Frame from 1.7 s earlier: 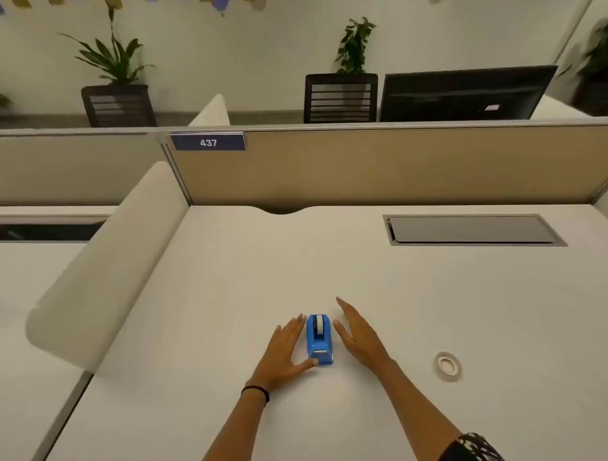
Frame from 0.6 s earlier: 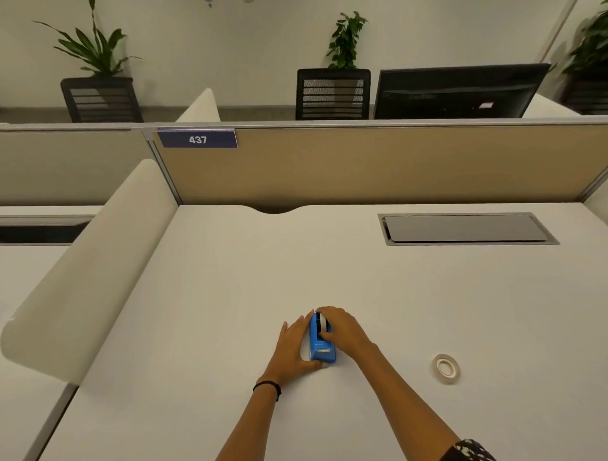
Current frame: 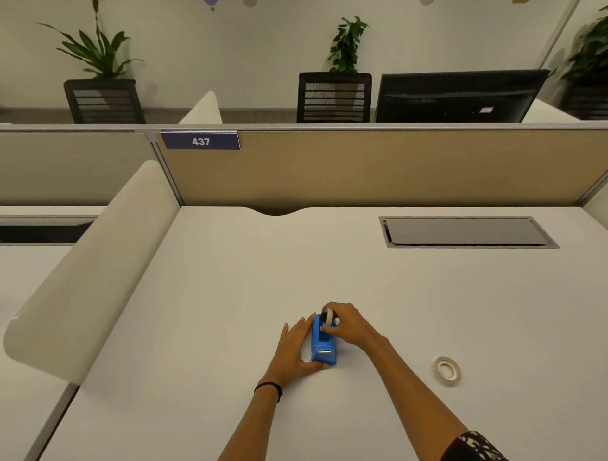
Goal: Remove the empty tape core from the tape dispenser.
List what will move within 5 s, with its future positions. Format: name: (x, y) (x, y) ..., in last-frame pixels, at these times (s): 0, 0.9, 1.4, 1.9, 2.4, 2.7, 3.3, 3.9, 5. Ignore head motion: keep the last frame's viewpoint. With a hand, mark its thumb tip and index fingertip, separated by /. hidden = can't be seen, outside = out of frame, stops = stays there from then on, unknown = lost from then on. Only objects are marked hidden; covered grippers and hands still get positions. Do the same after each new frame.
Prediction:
empty white tape core: (330, 317) (342, 314) (346, 337) (339, 339) (340, 342) (340, 341) (343, 343) (343, 345) (353, 360)
black tape spindle: (326, 317) (338, 314) (344, 337) (340, 340) (341, 344) (341, 344) (344, 346) (344, 345) (341, 357)
left hand: (332, 357)/(315, 313) (320, 325)/(310, 306) (340, 333)/(345, 332) (338, 335)/(338, 331) (337, 337)/(335, 330) (337, 336)/(334, 329) (339, 338)/(337, 332) (339, 337)/(338, 335) (336, 353)/(342, 346)
right hand: (323, 327)/(326, 320) (333, 325)/(329, 301) (334, 347)/(333, 321) (341, 333)/(338, 324) (342, 338)/(346, 335) (343, 337)/(347, 334) (344, 337)/(350, 335) (346, 337)/(351, 334) (358, 355)/(352, 349)

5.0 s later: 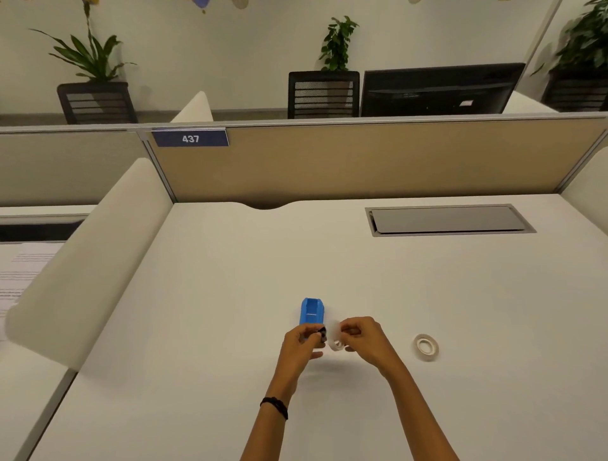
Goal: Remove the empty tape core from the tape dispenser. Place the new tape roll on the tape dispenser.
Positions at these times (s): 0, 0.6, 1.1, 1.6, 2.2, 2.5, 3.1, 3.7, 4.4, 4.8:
empty white tape core: (335, 337) (363, 324) (388, 282) stops
black tape spindle: (323, 335) (328, 350) (329, 346) (333, 345) (334, 345) (333, 342) (328, 331) stops
full roll of clear tape: (426, 347) (426, 347) (426, 347) (406, 361) (381, 381) (356, 348) (338, 335) (332, 334) stops
left hand: (319, 332)/(324, 324) (322, 347)/(328, 342) (323, 343)/(329, 339) (327, 343)/(333, 336) (328, 343)/(333, 336) (324, 340)/(331, 332) (331, 331)/(332, 321) (323, 330)/(325, 322) (327, 334)/(329, 324) (330, 332)/(331, 323)
right hand: (340, 333)/(335, 328) (368, 322)/(367, 323) (401, 302)/(401, 298) (408, 359)/(407, 337) (374, 385)/(374, 368) (350, 345)/(349, 332) (332, 330)/(332, 317) (327, 323)/(325, 323) (328, 331)/(327, 316) (328, 332)/(326, 319)

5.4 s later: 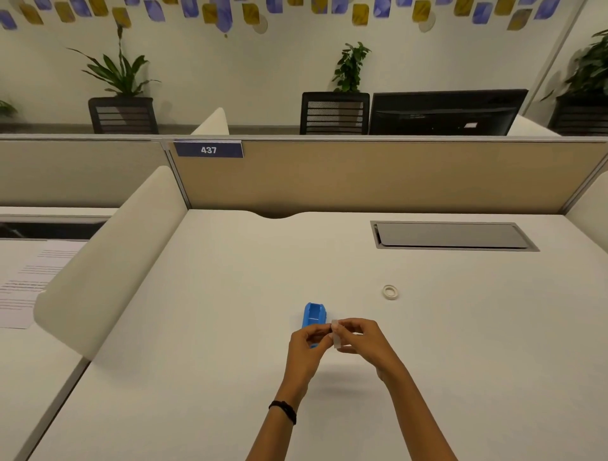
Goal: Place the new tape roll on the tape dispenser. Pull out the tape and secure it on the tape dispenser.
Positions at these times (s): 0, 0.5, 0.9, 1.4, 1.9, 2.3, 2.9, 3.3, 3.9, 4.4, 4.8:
blue tape dispenser: (314, 317) (314, 317) (314, 317) (314, 317) (312, 322) (318, 322) (319, 325) stops
black tape spindle: (331, 337) (332, 340) (330, 339) (327, 325) (336, 337) (330, 306) (324, 309) (322, 311) (324, 309) (323, 309) hidden
full roll of clear tape: (336, 335) (328, 340) (327, 339) (331, 325) (339, 337) (335, 305) (321, 309) stops
left hand: (335, 329)/(336, 322) (325, 337)/(329, 330) (321, 337)/(327, 330) (308, 329)/(303, 295) (312, 344)/(309, 300) (323, 343)/(314, 302) (324, 343)/(314, 302) (323, 343)/(314, 303) (325, 323)/(315, 300) (321, 309)/(317, 298) (320, 308)/(317, 299)
right hand: (331, 323)/(330, 323) (320, 346)/(323, 322) (320, 347)/(322, 326) (322, 334)/(327, 313) (331, 344)/(337, 330) (327, 314)/(333, 298) (316, 316)/(318, 302) (316, 315)/(316, 302) (318, 314)/(314, 300) (320, 314)/(319, 296) (323, 308)/(321, 297)

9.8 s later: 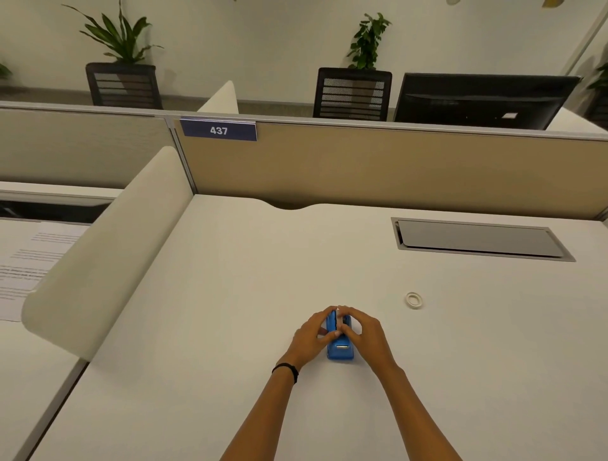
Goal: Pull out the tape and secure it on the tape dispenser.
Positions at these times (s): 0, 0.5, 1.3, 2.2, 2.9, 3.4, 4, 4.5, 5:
right hand: (338, 323)/(335, 310) (335, 325)/(335, 310) (336, 328)/(339, 319) (340, 317)/(340, 315) (337, 328)/(339, 325) (338, 321)/(338, 315) stops

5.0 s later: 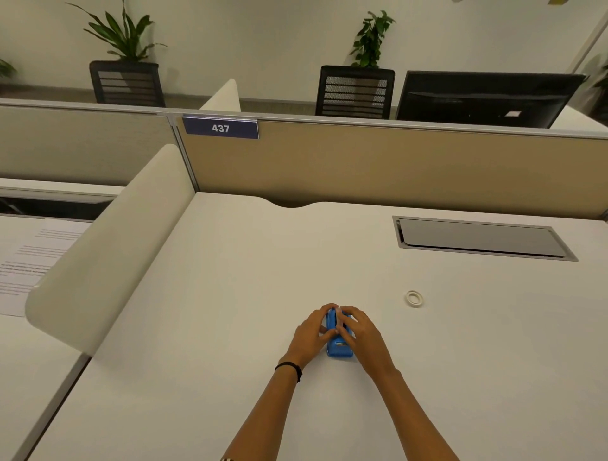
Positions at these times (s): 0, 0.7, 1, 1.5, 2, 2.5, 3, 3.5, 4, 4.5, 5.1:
right hand: (336, 329)/(337, 311) (337, 344)/(339, 317) (337, 346)/(339, 323) (338, 342)/(340, 320) (334, 319)/(340, 324) (333, 343)/(337, 324) (331, 340)/(338, 324) (329, 326)/(337, 319) (335, 321)/(339, 316) (330, 324)/(339, 319) (336, 316)/(339, 314)

